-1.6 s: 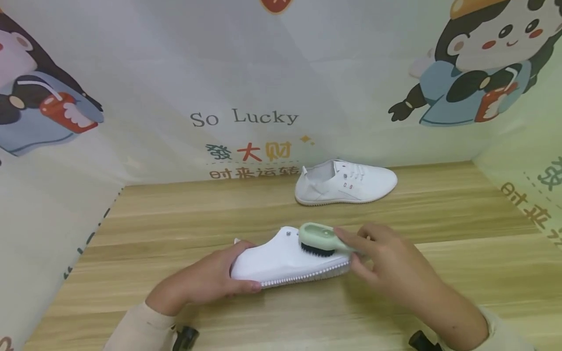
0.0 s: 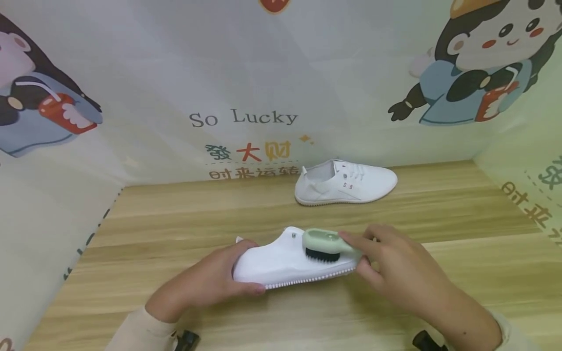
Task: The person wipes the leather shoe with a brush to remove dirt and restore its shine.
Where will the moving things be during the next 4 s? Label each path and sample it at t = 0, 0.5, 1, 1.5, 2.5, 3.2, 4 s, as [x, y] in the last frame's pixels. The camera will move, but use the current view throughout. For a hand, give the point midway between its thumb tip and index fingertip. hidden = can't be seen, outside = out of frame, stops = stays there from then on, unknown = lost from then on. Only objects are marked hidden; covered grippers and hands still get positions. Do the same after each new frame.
white leather shoe: [297, 260] [296, 260] [293, 251] [291, 250] [288, 256] stops
pale green shoe brush: [329, 245] [331, 243] [337, 230] [343, 228] [353, 242] [354, 242] [339, 248]
left hand: [260, 261] [258, 261] [248, 251] [244, 249] [240, 242] [237, 256] [239, 264]
right hand: [339, 240] [342, 240] [345, 226] [349, 226] [357, 249] [358, 250] [342, 250]

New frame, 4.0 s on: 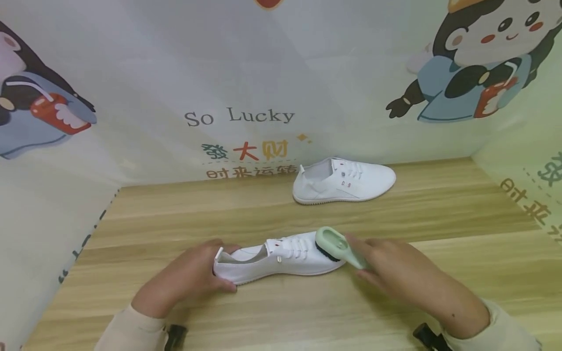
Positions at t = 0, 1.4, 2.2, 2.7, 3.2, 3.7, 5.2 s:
pale green shoe brush: [337, 247] [348, 241] [343, 246] [342, 245] [348, 243] [349, 240] [346, 245]
right hand: [340, 249] [351, 241] [345, 246] [343, 247] [349, 245] [350, 241] [348, 246]

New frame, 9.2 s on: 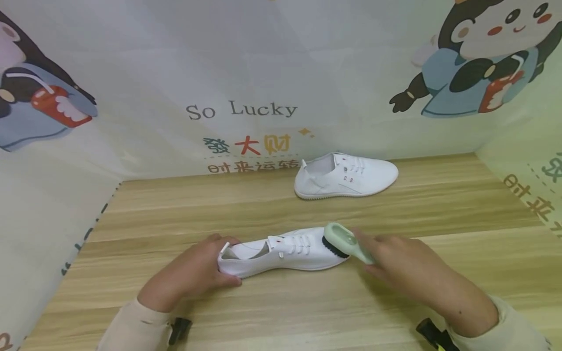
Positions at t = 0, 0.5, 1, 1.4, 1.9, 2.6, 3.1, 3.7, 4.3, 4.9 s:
pale green shoe brush: [344, 242] [350, 239] [351, 237] [352, 235] [352, 233] [346, 240] [343, 241] [350, 238] [355, 231] [349, 237]
right hand: [347, 244] [351, 240] [353, 239] [354, 238] [354, 236] [349, 241] [346, 244] [350, 239] stops

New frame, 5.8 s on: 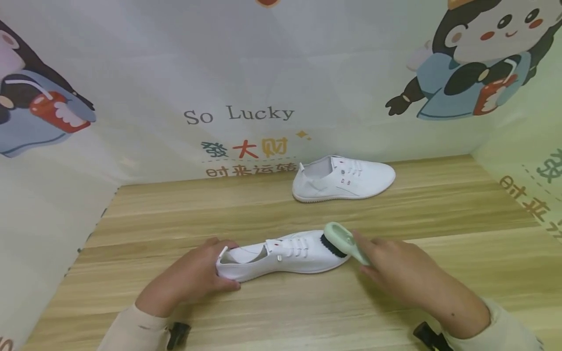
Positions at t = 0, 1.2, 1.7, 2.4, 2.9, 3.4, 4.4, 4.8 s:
white leather shoe: [284, 255] [285, 255] [287, 251] [292, 252] [296, 255] [299, 257] [305, 269] [305, 274]
pale green shoe brush: [342, 242] [347, 236] [347, 233] [343, 231] [337, 232] [336, 232] [319, 254] [315, 262]
left hand: [238, 260] [236, 260] [237, 254] [241, 248] [251, 246] [260, 257] [257, 246] [259, 253]
right hand: [345, 245] [349, 239] [348, 235] [344, 235] [340, 237] [339, 235] [320, 251] [317, 258]

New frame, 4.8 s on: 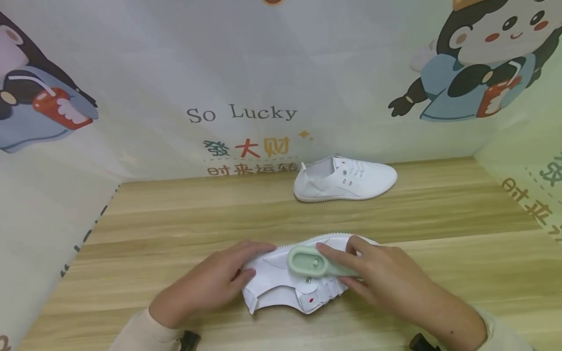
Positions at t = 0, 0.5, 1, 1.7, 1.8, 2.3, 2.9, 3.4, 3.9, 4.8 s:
white leather shoe: [306, 274] [307, 275] [307, 277] [307, 278] [307, 278] [306, 277] [307, 276] [306, 275] [306, 276] [290, 265]
pale green shoe brush: [316, 262] [326, 264] [334, 263] [310, 275] [310, 275] [319, 268] [336, 262] [337, 261] [324, 267] [318, 254]
left hand: [260, 252] [261, 252] [261, 253] [261, 256] [261, 254] [262, 255] [261, 252] [262, 255] [261, 253] [242, 244]
right hand: [318, 258] [329, 257] [336, 258] [316, 269] [316, 267] [324, 262] [343, 255] [342, 257] [328, 260] [325, 251]

